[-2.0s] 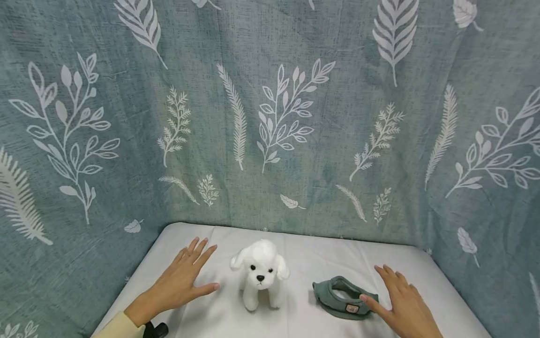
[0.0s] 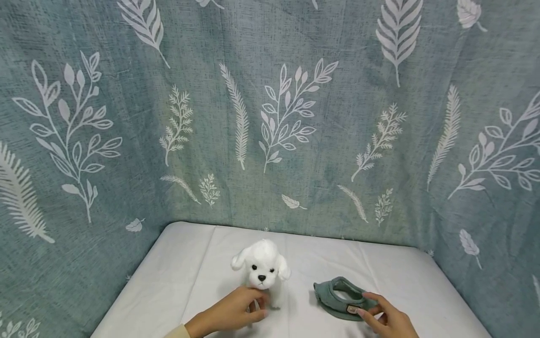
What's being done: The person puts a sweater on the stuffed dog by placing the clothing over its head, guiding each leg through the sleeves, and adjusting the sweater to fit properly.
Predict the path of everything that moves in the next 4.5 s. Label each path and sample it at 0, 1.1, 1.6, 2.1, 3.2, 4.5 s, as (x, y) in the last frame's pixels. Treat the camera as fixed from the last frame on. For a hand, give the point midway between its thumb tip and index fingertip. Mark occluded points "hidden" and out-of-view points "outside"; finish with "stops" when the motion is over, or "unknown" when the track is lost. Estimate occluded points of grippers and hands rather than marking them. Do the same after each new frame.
left hand: (275, 303) (320, 300) (330, 291) (337, 288) (342, 295) (343, 284)

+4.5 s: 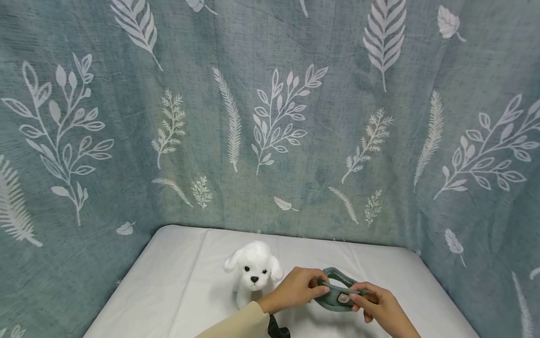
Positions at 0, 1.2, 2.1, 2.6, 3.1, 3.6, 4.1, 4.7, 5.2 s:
small green sweater: (337, 290) (331, 275) (316, 258) (296, 247) (275, 240) (258, 241) (251, 243) (253, 254) (253, 260)
left hand: (334, 283) (326, 267) (310, 249) (293, 239) (273, 233) (256, 233) (249, 235) (250, 242) (251, 248)
right hand: (353, 287) (347, 271) (331, 254) (313, 244) (294, 238) (277, 237) (269, 239) (269, 242) (267, 245)

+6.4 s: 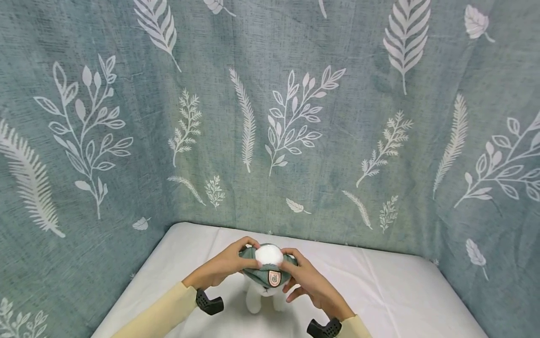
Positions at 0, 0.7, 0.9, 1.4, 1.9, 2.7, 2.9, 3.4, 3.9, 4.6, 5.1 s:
small green sweater: (267, 272) (267, 278) (267, 274) (268, 274) (269, 278) (268, 283) (268, 285) (269, 287) (268, 292) stops
left hand: (268, 252) (261, 257) (262, 254) (267, 253) (265, 259) (266, 261) (265, 263) (268, 263) (268, 264) stops
right hand: (285, 253) (287, 259) (288, 256) (290, 255) (286, 259) (285, 260) (285, 263) (283, 262) (282, 267) (284, 266) (287, 266)

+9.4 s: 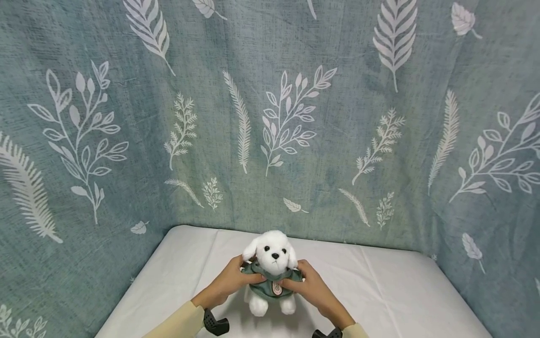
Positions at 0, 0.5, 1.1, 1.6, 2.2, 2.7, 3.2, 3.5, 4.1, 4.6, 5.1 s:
white stuffed dog: (272, 273) (274, 276) (273, 288) (273, 293) (273, 296) (271, 296) stops
small green sweater: (271, 284) (273, 282) (275, 279) (275, 276) (274, 275) (274, 274) (283, 275) (283, 273) (287, 272) (289, 279) (289, 282)
left hand: (271, 258) (274, 263) (275, 270) (275, 269) (273, 269) (263, 264) (284, 284) (286, 284) (290, 283) (289, 281) (292, 272)
right hand: (286, 268) (288, 267) (290, 274) (286, 274) (288, 273) (295, 278) (299, 280) (294, 279) (303, 277) (301, 278) (302, 272)

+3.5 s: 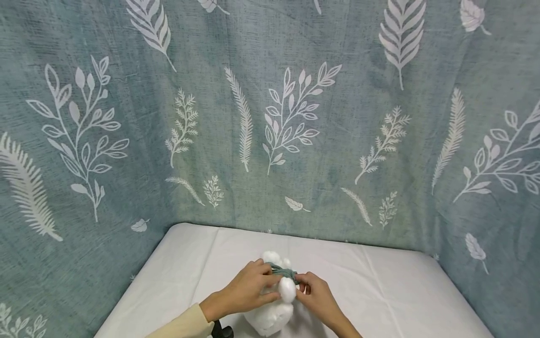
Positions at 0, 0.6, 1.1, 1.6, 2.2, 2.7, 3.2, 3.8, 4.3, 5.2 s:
small green sweater: (284, 272) (288, 272) (291, 279) (290, 282) (290, 288) (288, 289) (281, 285) (286, 289) (281, 286) (284, 291)
left hand: (288, 284) (292, 283) (290, 280) (294, 272) (293, 285) (283, 288) (282, 284) (291, 285) (284, 281) (293, 284)
right hand: (296, 278) (305, 277) (302, 278) (304, 271) (303, 284) (304, 289) (305, 281) (304, 288) stops

